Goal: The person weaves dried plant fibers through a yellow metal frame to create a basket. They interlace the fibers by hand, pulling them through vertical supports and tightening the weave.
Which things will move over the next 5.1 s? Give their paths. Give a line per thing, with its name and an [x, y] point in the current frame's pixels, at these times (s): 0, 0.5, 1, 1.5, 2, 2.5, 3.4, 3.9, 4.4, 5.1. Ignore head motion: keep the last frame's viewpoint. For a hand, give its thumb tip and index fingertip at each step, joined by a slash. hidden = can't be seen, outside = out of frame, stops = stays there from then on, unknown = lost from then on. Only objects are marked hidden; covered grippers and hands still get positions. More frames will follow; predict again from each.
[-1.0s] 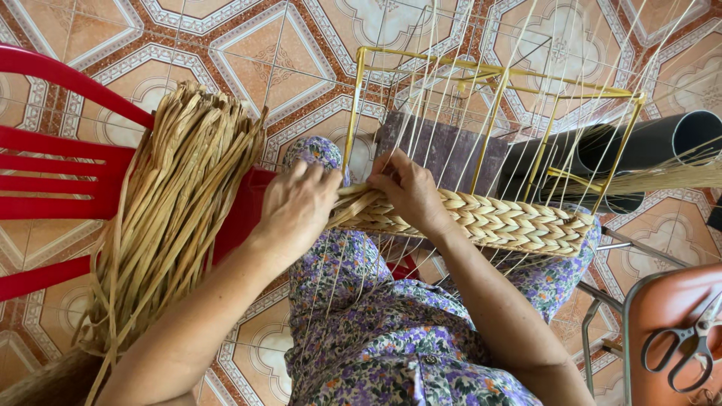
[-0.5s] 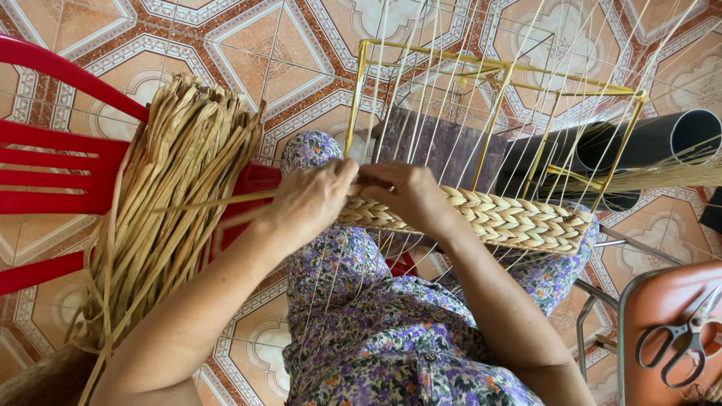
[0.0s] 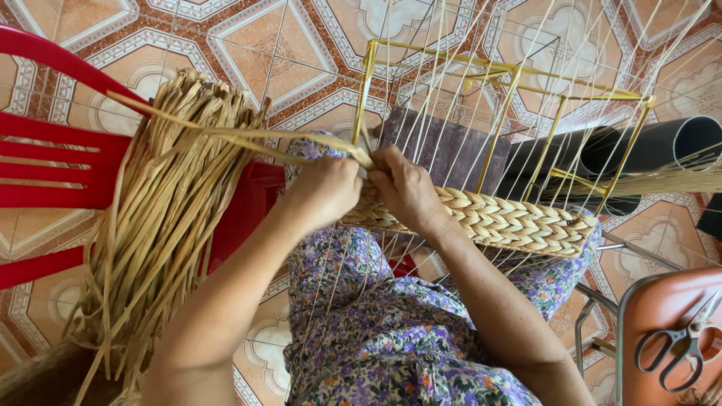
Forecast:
dried plant fiber strand: [276, 135] [277, 114] [240, 163] [212, 173] [380, 75] [376, 114] [321, 148] [247, 164] [235, 81] [233, 76]
dried plant fiber strand: [214, 133] [201, 270] [201, 272] [264, 238] [313, 212] [340, 199] [340, 199] [315, 221] [285, 192] [193, 161]
left hand: [365, 175]/[363, 180] [313, 130]/[347, 134] [329, 189]/[327, 170] [327, 171]/[316, 164] [338, 166]/[345, 170] [335, 149]/[329, 141] [297, 144]/[306, 148] [283, 233]/[292, 230] [332, 199]/[335, 188] [325, 171]/[329, 171]
right hand: [374, 171]/[378, 165] [369, 169]/[370, 162] [366, 168]/[370, 161] [348, 178]/[349, 174] [365, 165]/[373, 152] [358, 161]/[362, 159] [357, 158]/[353, 149] [321, 183]/[326, 178] [313, 147]/[320, 142] [311, 147]/[320, 145]

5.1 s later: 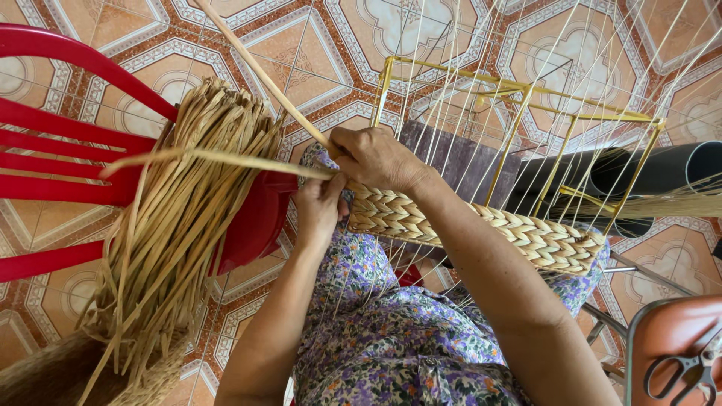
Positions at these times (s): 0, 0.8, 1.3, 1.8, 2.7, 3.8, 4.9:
yellow metal basket frame with woven band: [494, 183] [490, 187] [477, 162] [447, 164] [431, 154] [475, 160] [475, 160]
dried plant fiber strand: [265, 79] [365, 138] hidden hidden hidden hidden hidden
dried plant fiber strand: [220, 158] [261, 150] [314, 113] [310, 155] [313, 141] [432, 159] [432, 159]
left hand: [344, 175]/[348, 175] [354, 179]/[360, 176] [361, 166]/[363, 166] [353, 170]/[350, 168] [341, 164]/[338, 170] [432, 228]/[436, 229] [469, 194]/[477, 190]
right hand: [333, 151]/[341, 149] [383, 170]/[389, 146] [393, 176]/[385, 159] [507, 247]/[509, 255] [605, 221]/[608, 224] [701, 385]/[671, 370] [606, 229]/[621, 227]

